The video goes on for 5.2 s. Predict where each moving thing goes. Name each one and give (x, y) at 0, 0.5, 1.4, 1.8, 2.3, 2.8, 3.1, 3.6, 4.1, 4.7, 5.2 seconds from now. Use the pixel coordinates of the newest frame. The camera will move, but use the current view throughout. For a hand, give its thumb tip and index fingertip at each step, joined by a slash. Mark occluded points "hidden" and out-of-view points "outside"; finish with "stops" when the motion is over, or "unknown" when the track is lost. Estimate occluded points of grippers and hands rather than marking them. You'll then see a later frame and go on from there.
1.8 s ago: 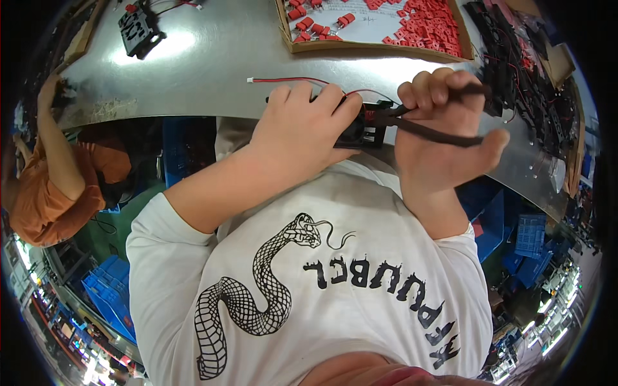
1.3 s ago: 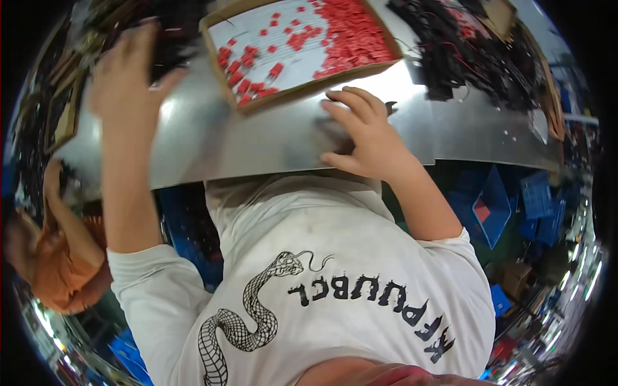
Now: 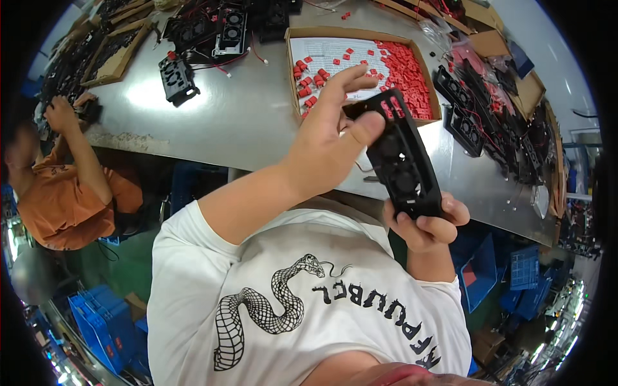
dark-handled pliers: (371, 178) (371, 178) (371, 178) (371, 178) (371, 178) (371, 178) (371, 178) (371, 178) (371, 178) (403, 173) (395, 150)
black dual-fan housing: (399, 157) (299, 120) (326, 161) (318, 157) (318, 159) (324, 162) (324, 162) (323, 164) (324, 165) (320, 161) (336, 164)
red knob with metal prongs: (340, 97) (340, 97) (352, 153) (343, 151) (346, 154) (349, 157) (349, 157) hidden hidden hidden hidden
left hand: (383, 126)/(362, 68) (312, 147)/(293, 112) (331, 187)/(337, 134) (329, 182)/(332, 138) (329, 181)/(336, 140) (330, 185)/(338, 144) (333, 187)/(339, 146) (331, 188)/(338, 146) (331, 188)/(339, 145) (326, 185)/(334, 145) (339, 187)/(348, 150)
right hand: (392, 193)/(397, 223) (347, 133)/(341, 127) (368, 163)/(377, 148) (367, 164)/(366, 144) (355, 157)/(353, 149) (364, 83)/(361, 79) (361, 91)/(360, 85) (360, 163)/(358, 157) (358, 166)/(356, 155) (372, 202)/(382, 159) (512, 152)/(422, 141)

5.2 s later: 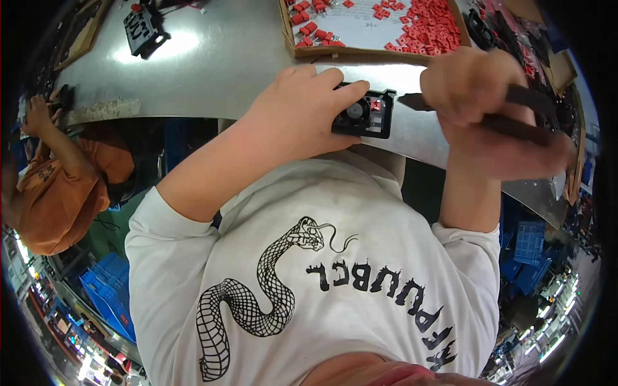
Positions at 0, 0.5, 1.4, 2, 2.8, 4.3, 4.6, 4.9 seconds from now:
dark-handled pliers: (439, 103) (417, 97) (412, 107) (421, 106) (414, 108) (417, 121) (408, 121) (407, 124)
black dual-fan housing: (344, 109) (344, 111) (339, 118) (341, 113) (340, 113) (344, 121) stops
right hand: (578, 151)/(474, 96) (540, 115)/(426, 92) (526, 116)/(412, 98) (540, 173)/(433, 106) (525, 171)/(452, 63) (524, 197)/(456, 85) (519, 193)/(441, 88) (510, 206)/(420, 109)

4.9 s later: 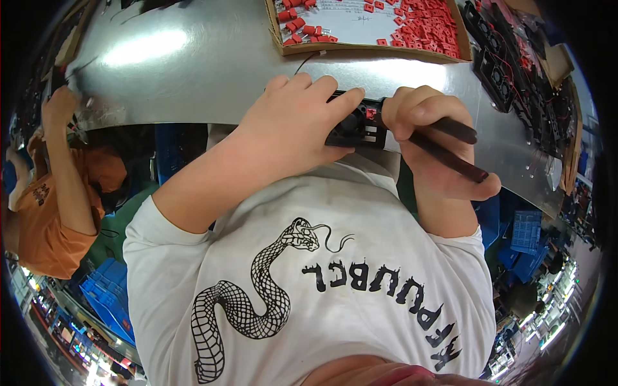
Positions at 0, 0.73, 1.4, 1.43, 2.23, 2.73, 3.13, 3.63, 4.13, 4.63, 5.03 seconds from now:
dark-handled pliers: (402, 124) (412, 102) (407, 118) (407, 118) (405, 114) (408, 131) (377, 128) (412, 118) (407, 119) (401, 129) (393, 163)
small red square plate: (371, 114) (368, 121) (368, 121) (367, 121) (368, 120) (367, 117) (369, 120) (371, 124) stops
left hand: (341, 145)/(358, 97) (335, 150)/(354, 103) (335, 153)/(357, 100) (335, 153)/(356, 100) (334, 152)/(354, 102) (334, 150)/(352, 100) (331, 155)/(349, 113) (330, 156)/(359, 104) (336, 155)/(358, 105) stops
right hand: (510, 210)/(416, 110) (543, 114)/(422, 86) (528, 178)/(458, 70) (528, 181)/(458, 72) (530, 144)/(451, 70) (487, 175)/(417, 141) (471, 158)/(358, 173) (535, 177)/(455, 65) (532, 168)/(450, 61) (517, 203)/(428, 119) (436, 276)/(410, 210)

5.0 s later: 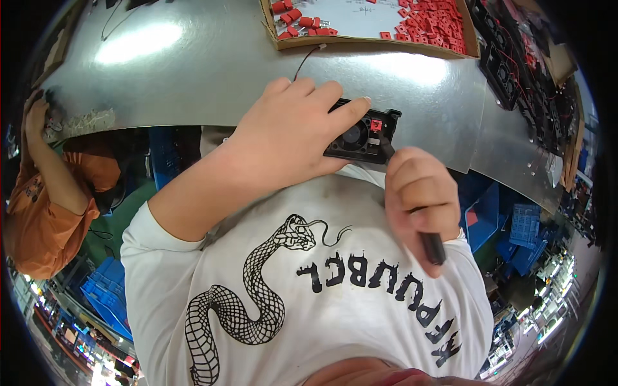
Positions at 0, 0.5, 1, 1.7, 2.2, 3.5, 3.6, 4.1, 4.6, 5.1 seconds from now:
dark-handled pliers: (400, 168) (422, 133) (424, 129) (436, 125) (417, 122) (451, 127) (431, 131) (406, 126) (408, 126) (429, 129)
right hand: (440, 284)/(417, 220) (527, 210)/(492, 96) (552, 211)/(458, 153) (563, 189)/(486, 105) (543, 175)/(465, 69) (553, 208)/(488, 104) (537, 226)/(486, 107) (516, 240)/(432, 83) (517, 230)/(434, 103) (539, 179)/(473, 83)

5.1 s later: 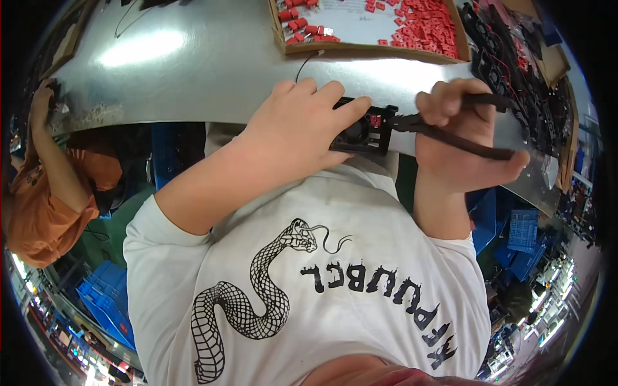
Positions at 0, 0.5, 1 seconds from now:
dark-handled pliers: (423, 123) (412, 115) (411, 133)
right hand: (530, 164)/(460, 77) (520, 181)/(468, 71) (481, 240)/(469, 133)

